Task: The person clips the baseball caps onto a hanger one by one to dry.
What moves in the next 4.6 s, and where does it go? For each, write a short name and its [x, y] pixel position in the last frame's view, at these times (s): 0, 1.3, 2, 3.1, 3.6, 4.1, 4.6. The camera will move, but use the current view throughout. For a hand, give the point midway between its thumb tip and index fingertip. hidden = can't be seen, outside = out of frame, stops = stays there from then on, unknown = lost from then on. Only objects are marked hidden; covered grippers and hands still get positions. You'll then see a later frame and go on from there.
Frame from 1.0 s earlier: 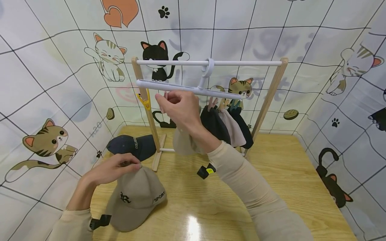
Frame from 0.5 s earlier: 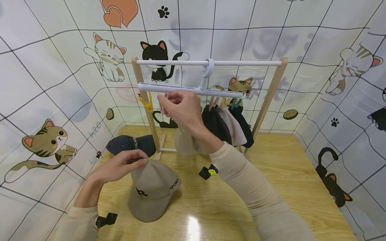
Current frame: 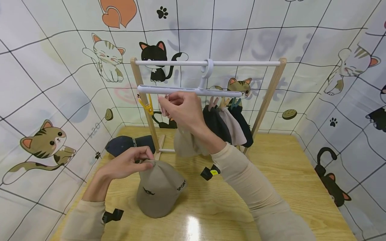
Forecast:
beige baseball cap with black logo: [160, 188] [161, 183] [162, 185] [176, 165] [184, 161] [184, 157] [183, 155]
left hand: [154, 165] [163, 163] [163, 166] [167, 147] [169, 139] [170, 130] [168, 125]
right hand: [163, 101] [163, 100] [165, 102] [167, 105] stops

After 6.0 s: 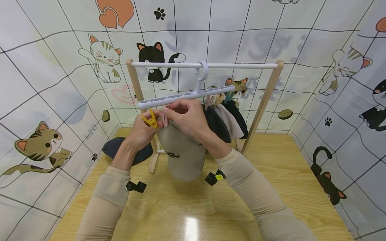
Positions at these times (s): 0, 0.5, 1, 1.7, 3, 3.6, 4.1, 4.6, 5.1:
left hand: [167, 120] [167, 121] [167, 119] [160, 115] [115, 137] [107, 144] [107, 149] [109, 148] [110, 145]
right hand: [167, 111] [167, 112] [166, 112] [168, 111] [171, 113] [172, 117] [160, 121] [152, 118] [149, 117]

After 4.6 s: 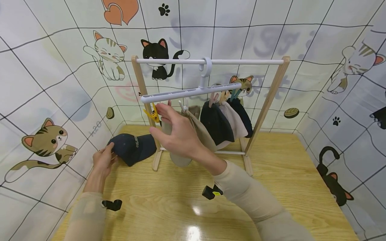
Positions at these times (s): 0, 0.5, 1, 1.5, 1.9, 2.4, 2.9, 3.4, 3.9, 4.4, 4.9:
navy baseball cap: [132, 148] [132, 150] [129, 152] [119, 157] [122, 159] [130, 160] [139, 161] [144, 163] [153, 166] [165, 168] [166, 161]
left hand: [114, 145] [114, 142] [109, 143] [109, 139] [116, 139] [127, 142] [137, 149] [141, 157] [147, 153] [152, 152] [154, 142]

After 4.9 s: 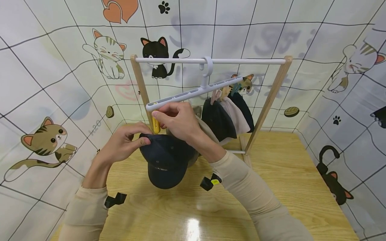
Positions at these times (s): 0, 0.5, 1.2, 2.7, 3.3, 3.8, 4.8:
navy baseball cap: [166, 160] [168, 158] [169, 160] [168, 158] [168, 149] [168, 145] [167, 136]
left hand: [154, 141] [156, 139] [156, 134] [155, 131] [152, 121] [152, 121] [156, 113]
right hand: [156, 114] [157, 114] [157, 115] [155, 118] [155, 116] [157, 115] [207, 133]

